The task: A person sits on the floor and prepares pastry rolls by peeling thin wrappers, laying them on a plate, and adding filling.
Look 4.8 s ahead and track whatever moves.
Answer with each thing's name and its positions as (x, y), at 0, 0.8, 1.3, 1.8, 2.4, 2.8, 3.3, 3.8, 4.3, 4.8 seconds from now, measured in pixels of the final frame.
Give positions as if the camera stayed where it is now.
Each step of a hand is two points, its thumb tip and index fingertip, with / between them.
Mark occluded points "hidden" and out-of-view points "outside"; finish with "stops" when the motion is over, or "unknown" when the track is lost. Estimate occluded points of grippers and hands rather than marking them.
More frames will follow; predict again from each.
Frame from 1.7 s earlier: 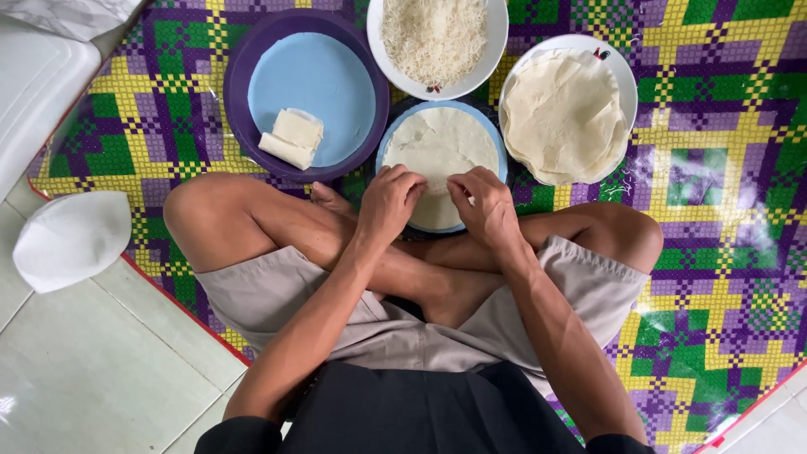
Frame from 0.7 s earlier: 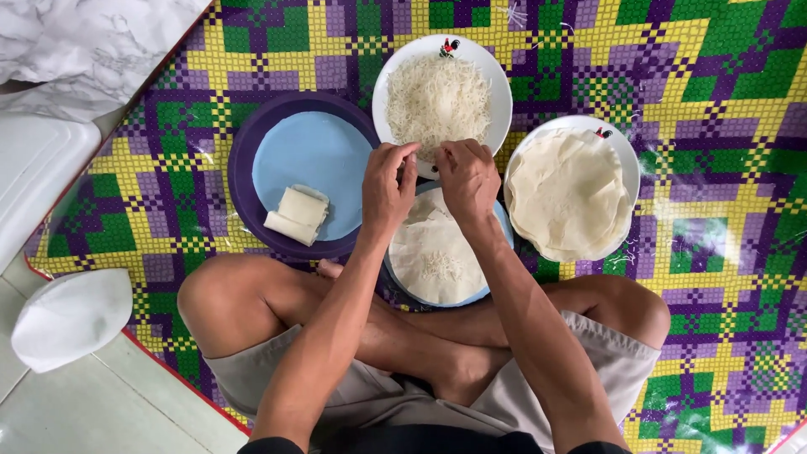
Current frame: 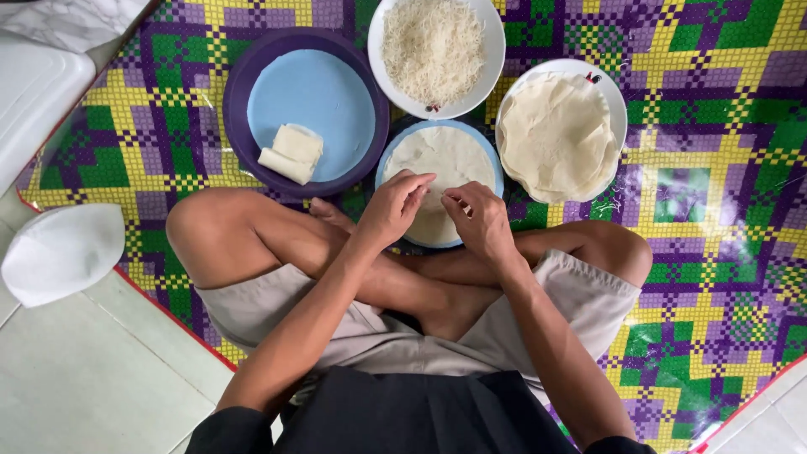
left hand: (425, 188)/(435, 174) (424, 207)/(423, 205) (432, 205)/(426, 200) (426, 199)/(424, 202) (428, 214)/(422, 191) (431, 206)/(427, 200) (422, 212)/(423, 196) (424, 206)/(423, 198) (426, 202)/(423, 201) (415, 156)/(425, 148)
right hand: (445, 196)/(443, 193) (438, 205)/(439, 205) (438, 205)/(436, 199) (450, 201)/(439, 196) (449, 202)/(443, 190) (438, 212)/(436, 198) (446, 222)/(444, 195) (437, 211)/(432, 205) (439, 207)/(438, 207) (453, 162)/(451, 155)

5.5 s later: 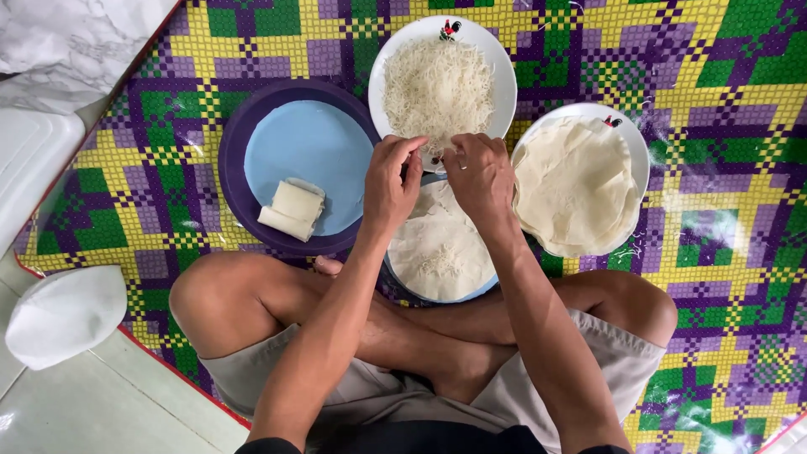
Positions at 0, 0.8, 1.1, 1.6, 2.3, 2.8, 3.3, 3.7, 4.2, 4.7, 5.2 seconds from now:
left hand: (417, 151)/(430, 139) (417, 150)/(428, 141) (417, 153)/(427, 140) (426, 256)/(433, 239) (439, 269)/(431, 257) (443, 267)/(430, 260) (430, 273)/(422, 239) (438, 269)/(423, 260) (434, 266)/(426, 259) (433, 268)/(428, 263) (428, 251)/(429, 251)
right hand: (449, 151)/(454, 145) (451, 147)/(445, 144) (456, 148)/(450, 141) (455, 264)/(443, 249) (458, 272)/(445, 256) (450, 268)/(445, 259) (463, 271)/(443, 250) (444, 283)/(441, 244) (451, 271)/(441, 258) (444, 271)/(442, 269) (448, 263)/(444, 261)

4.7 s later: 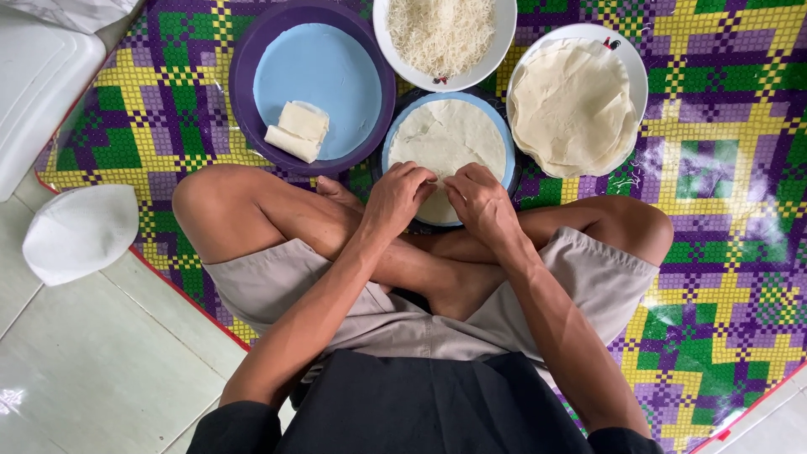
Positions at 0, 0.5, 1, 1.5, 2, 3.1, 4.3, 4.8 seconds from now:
left hand: (436, 185)/(432, 180) (432, 163)/(432, 165) (426, 63)/(436, 52) (423, 57)/(432, 45) (447, 154)/(454, 142) (443, 182)/(443, 168) (445, 177)/(436, 170) (442, 172)/(438, 174)
right hand: (446, 186)/(445, 184) (451, 177)/(447, 175) (446, 74)/(466, 72) (458, 60)/(460, 62) (452, 166)/(450, 162) (457, 178)/(455, 168) (451, 184)/(447, 172) (463, 180)/(451, 165)

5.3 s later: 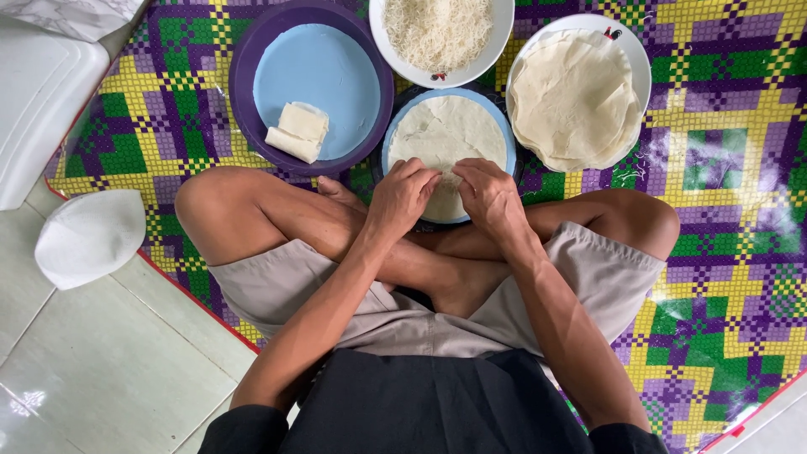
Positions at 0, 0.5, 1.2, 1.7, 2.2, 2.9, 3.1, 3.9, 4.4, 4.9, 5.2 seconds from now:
pinch of shredded filling: hidden hidden hidden hidden hidden hidden hidden hidden (454, 61) (441, 141) (440, 165)
left hand: (441, 177)/(432, 182) (443, 190)/(434, 159) (433, 193)/(430, 173) (431, 196)/(427, 171) (432, 181)/(429, 173) (429, 172)/(428, 172) (427, 172)/(426, 172) (417, 83)/(425, 75) (413, 57)/(426, 44) (439, 135)/(439, 114) (429, 162)/(432, 159)
right hand: (464, 176)/(451, 170) (461, 185)/(462, 161) (463, 189)/(454, 163) (451, 195)/(445, 166) (449, 185)/(447, 172) (458, 176)/(442, 166) (454, 178)/(439, 168) (450, 88)/(455, 72) (452, 55)/(452, 53) (445, 148)/(446, 142) (449, 167)/(447, 161)

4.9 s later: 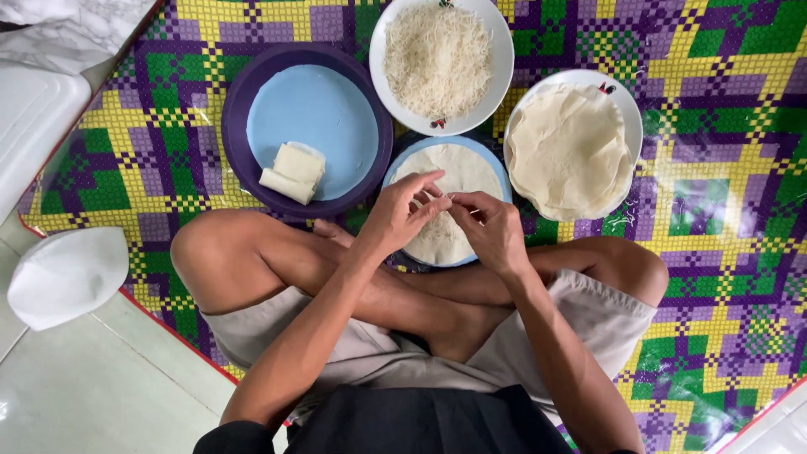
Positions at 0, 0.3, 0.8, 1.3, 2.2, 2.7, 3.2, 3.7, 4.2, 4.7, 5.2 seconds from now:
pinch of shredded filling: (448, 201) (444, 220) hidden hidden hidden hidden hidden hidden hidden hidden hidden
left hand: (447, 197)/(446, 174) (434, 218)/(436, 214) (434, 222)/(439, 218) (433, 233)/(426, 218) (408, 210)/(413, 203) (434, 229)/(432, 212) (440, 237)/(431, 212) (435, 225)/(430, 216) (438, 215)/(431, 220) (421, 130)/(431, 118) (420, 105)/(432, 96)
right hand: (451, 207)/(452, 199) (454, 223)/(452, 216) (457, 227)/(454, 221) (449, 236)/(438, 224) (431, 230)/(428, 223) (447, 236)/(445, 212) (442, 241)/(440, 213) (451, 225)/(448, 218) (454, 218)/(453, 215) (451, 125)/(457, 115) (442, 109)/(450, 106)

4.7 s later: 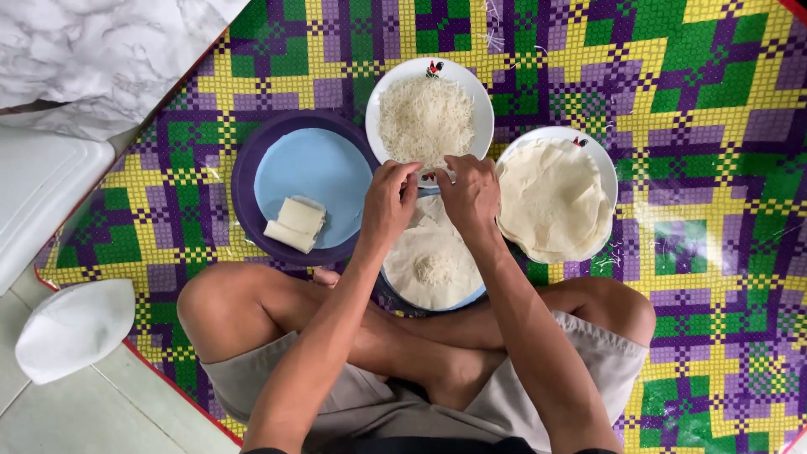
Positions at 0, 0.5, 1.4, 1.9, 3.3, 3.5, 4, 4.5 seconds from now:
pinch of shredded filling: hidden (430, 155) (440, 239) hidden hidden hidden hidden hidden
left hand: (413, 177)/(421, 167) (411, 155)/(422, 146) (434, 242)/(437, 237) (425, 257)/(429, 260) (428, 272)/(423, 258) (431, 271)/(423, 257) (425, 270)/(423, 263) (421, 258)/(415, 260)
right hand: (441, 171)/(446, 162) (432, 157)/(439, 154) (445, 244)/(444, 238) (455, 265)/(442, 254) (436, 277)/(431, 266) (441, 273)/(436, 262) (444, 270)/(439, 264) (443, 261)/(433, 255)

